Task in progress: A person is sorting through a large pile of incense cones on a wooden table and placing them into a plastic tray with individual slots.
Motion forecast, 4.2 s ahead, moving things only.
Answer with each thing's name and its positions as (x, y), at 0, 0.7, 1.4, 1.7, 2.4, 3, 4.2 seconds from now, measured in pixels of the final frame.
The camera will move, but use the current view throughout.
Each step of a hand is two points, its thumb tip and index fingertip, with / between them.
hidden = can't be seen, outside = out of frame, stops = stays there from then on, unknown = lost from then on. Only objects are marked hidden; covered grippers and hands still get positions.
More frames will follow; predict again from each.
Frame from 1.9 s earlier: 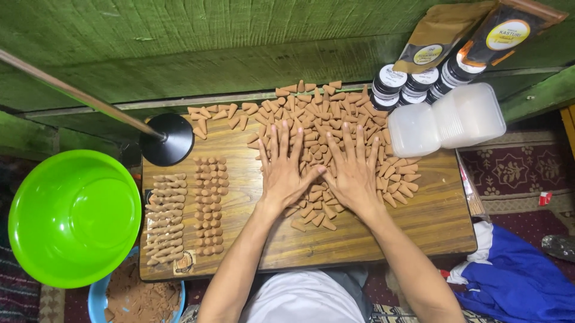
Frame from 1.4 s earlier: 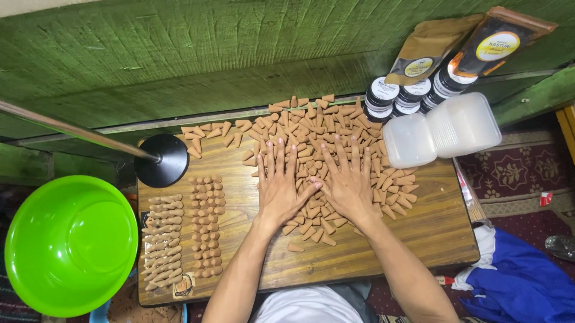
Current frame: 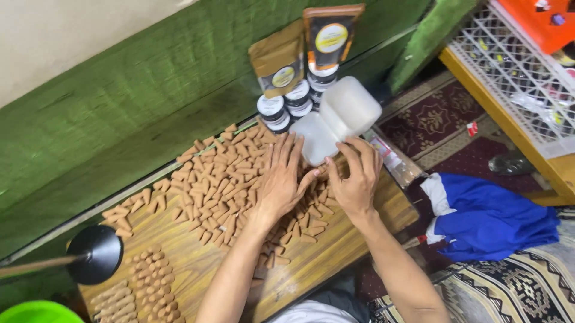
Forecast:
clear plastic container: (353, 103) (346, 106) (349, 101) (350, 101) (271, 217) (231, 303) (223, 304)
left hand: (320, 171)/(303, 137) (338, 113)/(323, 89) (336, 104)/(323, 82) (335, 113)/(319, 82) (261, 242)/(233, 210) outside/(199, 313) outside/(193, 321)
right hand: (328, 156)/(338, 144) (338, 132)/(379, 105) (341, 129)/(382, 98) (340, 138)/(387, 101) (277, 256)/(298, 202) outside/(243, 274) outside/(231, 271)

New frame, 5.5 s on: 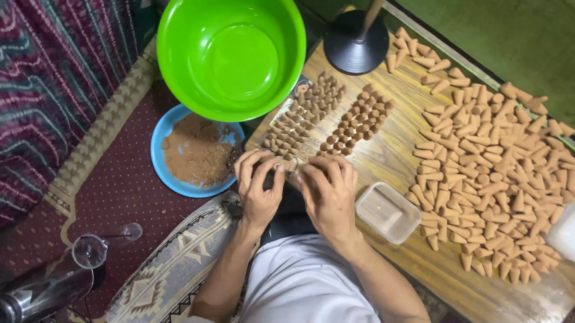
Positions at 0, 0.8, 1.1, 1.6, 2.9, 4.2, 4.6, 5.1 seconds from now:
small brown incense cone: hidden hidden hidden hidden (399, 201) (386, 197) (389, 196) hidden
left hand: (281, 163)/(278, 159) (286, 153)/(285, 151) (286, 153)/(285, 151) (287, 154)/(285, 152) (397, 202)/(399, 199) (382, 201)/(384, 194) (384, 201)/(386, 192) (351, 188)/(351, 181)
right hand: (299, 176)/(302, 170) (294, 154)/(294, 156) (293, 154)/(293, 157) (292, 156)/(292, 156) (402, 204)/(400, 200) (391, 202)/(389, 198) (392, 203)/(391, 202) (356, 188)/(356, 187)

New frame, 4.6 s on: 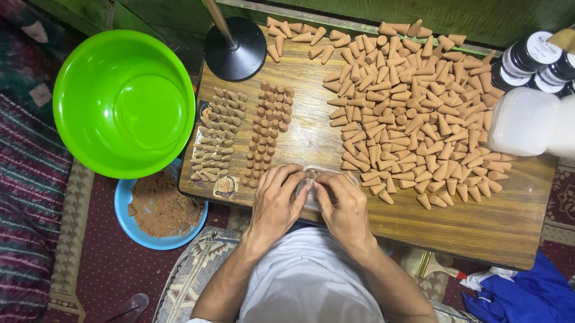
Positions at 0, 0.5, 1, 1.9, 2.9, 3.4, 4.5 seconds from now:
left hand: (309, 185)/(307, 176) (265, 190)/(261, 184) (204, 187)/(202, 187) (205, 180)/(204, 179) (311, 186)/(312, 182) (321, 182)/(319, 180) (289, 187)/(285, 180)
right hand: (316, 184)/(315, 183) (270, 188)/(270, 187) (216, 187)/(215, 185) (216, 178)/(211, 179) (320, 186)/(313, 185) (326, 184)/(322, 183) (296, 188)/(293, 186)

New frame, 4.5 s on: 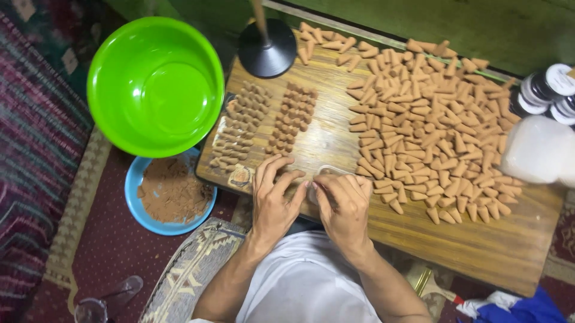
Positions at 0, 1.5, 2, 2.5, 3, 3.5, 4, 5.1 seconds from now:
small brown incense cone: hidden hidden (253, 181) (304, 187) (344, 188) (354, 185) (357, 183) hidden
left hand: (307, 181)/(304, 174) (215, 172)/(214, 170) (246, 185)/(246, 181) (300, 192)/(304, 190) (347, 194)/(350, 192) (359, 193)/(357, 191) (359, 190)/(357, 188) (349, 184)/(347, 182)
right hand: (315, 183)/(312, 180) (222, 172)/(219, 172) (251, 185)/(246, 183) (307, 194)/(305, 193) (351, 194)/(350, 194) (363, 193)/(361, 192) (365, 191)/(366, 189) (352, 188)/(354, 187)

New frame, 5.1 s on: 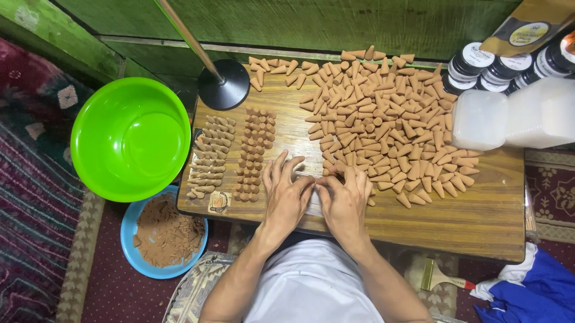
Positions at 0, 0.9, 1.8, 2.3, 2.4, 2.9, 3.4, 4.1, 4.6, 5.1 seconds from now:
small brown incense cone: hidden hidden hidden hidden hidden (236, 203) (302, 195) (328, 183) (325, 180) hidden
left hand: (314, 185)/(313, 184) (245, 193)/(239, 190) (193, 189)/(191, 188) (197, 194)/(196, 194) (200, 198)/(199, 196) (230, 210)/(231, 206) (298, 198)/(300, 196) (327, 185)/(325, 183) (324, 182)/(322, 181) (305, 184)/(307, 176)
right hand: (318, 187)/(320, 187) (253, 191)/(255, 184) (205, 185)/(204, 186) (204, 189)/(207, 193) (207, 192)/(207, 195) (235, 207)/(231, 208) (305, 197)/(302, 199) (333, 189)/(334, 187) (328, 187)/(329, 186) (321, 183)/(325, 179)

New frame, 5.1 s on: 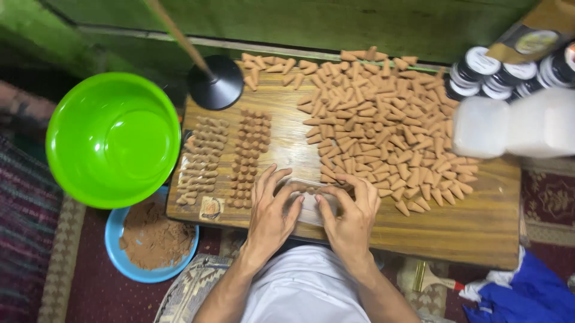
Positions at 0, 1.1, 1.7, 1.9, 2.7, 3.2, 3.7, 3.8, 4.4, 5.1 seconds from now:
small brown incense cone: hidden hidden hidden (181, 201) (230, 216) (317, 201) (328, 194) (328, 194) hidden hidden
left hand: (302, 197)/(304, 189) (184, 207)/(172, 197) (183, 204)/(173, 197) (178, 203)/(173, 200) (229, 220)/(227, 215) (314, 204)/(317, 201) (327, 198)/(327, 197) (327, 198)/(327, 197) (329, 199)/(328, 197) (320, 198)/(320, 194)
right hand: (319, 196)/(322, 193) (189, 204)/(186, 201) (193, 207)/(190, 202) (188, 208)/(187, 203) (233, 219)/(230, 216) (322, 204)/(320, 203) (332, 200)/(335, 199) (333, 200)/(335, 199) (333, 200)/(335, 202) (330, 199)/(333, 195)

